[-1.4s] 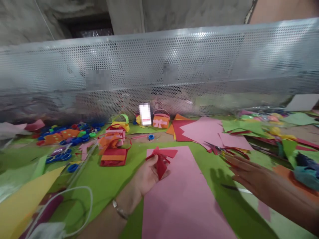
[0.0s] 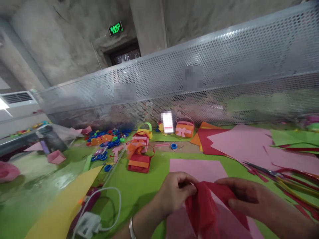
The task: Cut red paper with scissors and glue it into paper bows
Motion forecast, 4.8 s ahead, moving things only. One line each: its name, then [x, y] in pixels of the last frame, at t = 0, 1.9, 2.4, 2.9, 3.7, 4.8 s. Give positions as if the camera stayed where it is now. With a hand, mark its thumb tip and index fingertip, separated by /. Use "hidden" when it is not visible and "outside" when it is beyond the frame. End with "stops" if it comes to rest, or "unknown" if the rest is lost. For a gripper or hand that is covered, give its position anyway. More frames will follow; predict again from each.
folded red paper bow cutout: [208, 206] [221, 211] [222, 216] [215, 219] [217, 217] [216, 207]
left hand: [196, 189]/[201, 186] [196, 173]/[207, 197] [223, 214]/[213, 196] [220, 217]/[215, 198] [194, 204]/[200, 204] [216, 233]/[217, 225]
right hand: [222, 196]/[213, 185] [220, 186]/[230, 202] [223, 201]/[228, 203] [215, 211]/[214, 207] unknown

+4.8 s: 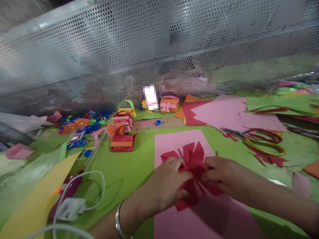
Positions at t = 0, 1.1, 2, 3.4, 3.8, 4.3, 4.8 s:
folded red paper bow cutout: [193, 171] [191, 168] [194, 180] [194, 177] [197, 176] [201, 184] [202, 195]
left hand: [192, 192]/[193, 185] [181, 185]/[193, 183] [189, 189]/[191, 182] [187, 169]/[189, 163] [175, 172]/[171, 154] [179, 170]/[188, 148] [170, 146]/[176, 144]
right hand: [210, 172]/[205, 185] [206, 154]/[206, 157] [201, 161]/[196, 165] [205, 151]/[200, 152] [224, 146]/[214, 136] [205, 167]/[183, 152] [225, 171]/[214, 174]

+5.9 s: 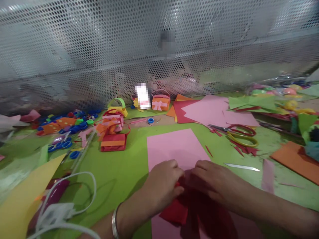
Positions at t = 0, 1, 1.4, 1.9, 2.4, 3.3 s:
folded red paper bow cutout: [188, 198] [180, 164] [172, 179] [174, 178] [179, 169] [178, 171]
left hand: [183, 188]/[182, 186] [175, 162]/[177, 164] [168, 163]/[175, 163] [170, 163]/[173, 147] [185, 173]/[176, 153] [176, 156]/[178, 158]
right hand: [204, 185]/[193, 184] [187, 158]/[185, 162] [181, 164]/[177, 168] [199, 171]/[174, 168] [179, 153]/[182, 160] [183, 156]/[182, 164]

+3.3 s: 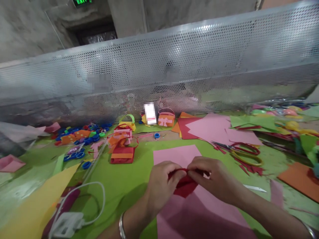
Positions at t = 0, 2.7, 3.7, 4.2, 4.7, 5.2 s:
folded red paper bow cutout: [185, 183] hidden [159, 135] stops
scissors with red and yellow handles: [241, 152] [182, 148] [181, 148] [182, 148] [184, 146] [188, 142]
right hand: [190, 170]/[189, 178] [168, 146]/[167, 147] [168, 146]/[173, 154] [170, 145]/[178, 154] [171, 143]/[182, 150] [174, 145]/[177, 142]

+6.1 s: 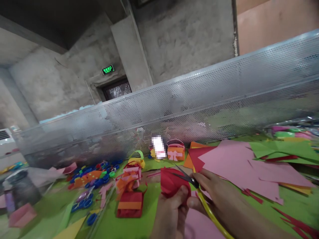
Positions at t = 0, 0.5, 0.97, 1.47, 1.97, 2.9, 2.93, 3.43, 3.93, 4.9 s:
folded red paper bow cutout: [173, 182] [175, 183] [175, 184] [175, 183] [174, 185] [173, 189] [173, 189] [176, 190] [177, 191] [178, 194]
scissors with red and yellow handles: [201, 195] [202, 194] [202, 195] [203, 194] [214, 179] [204, 188] [203, 189] [202, 192] [203, 193] [205, 195]
right hand: [192, 197]/[191, 190] [192, 196]/[196, 196] [192, 195]/[197, 197] [192, 193]/[201, 197] [195, 185]/[193, 179] [191, 193]/[195, 191] [190, 197]/[195, 194] [193, 200]/[192, 190] [194, 203]/[191, 190] [195, 200]/[200, 199]

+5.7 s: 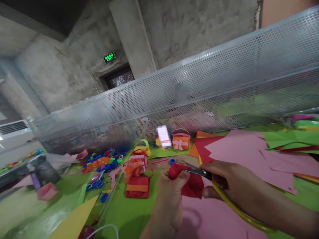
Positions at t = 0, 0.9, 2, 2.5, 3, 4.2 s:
folded red paper bow cutout: [188, 182] [189, 183] [196, 196] [186, 218] [191, 231] [214, 229]
scissors with red and yellow handles: [215, 181] [215, 183] [279, 187] stops
left hand: [194, 168]/[189, 170] [195, 169]/[190, 169] [197, 176]/[192, 179] [187, 200]/[182, 205] [193, 208]/[186, 211] [197, 215]/[210, 222]
right hand: [200, 187]/[207, 186] [199, 188]/[215, 189] [203, 189]/[203, 194] outside [212, 177]/[209, 168] outside

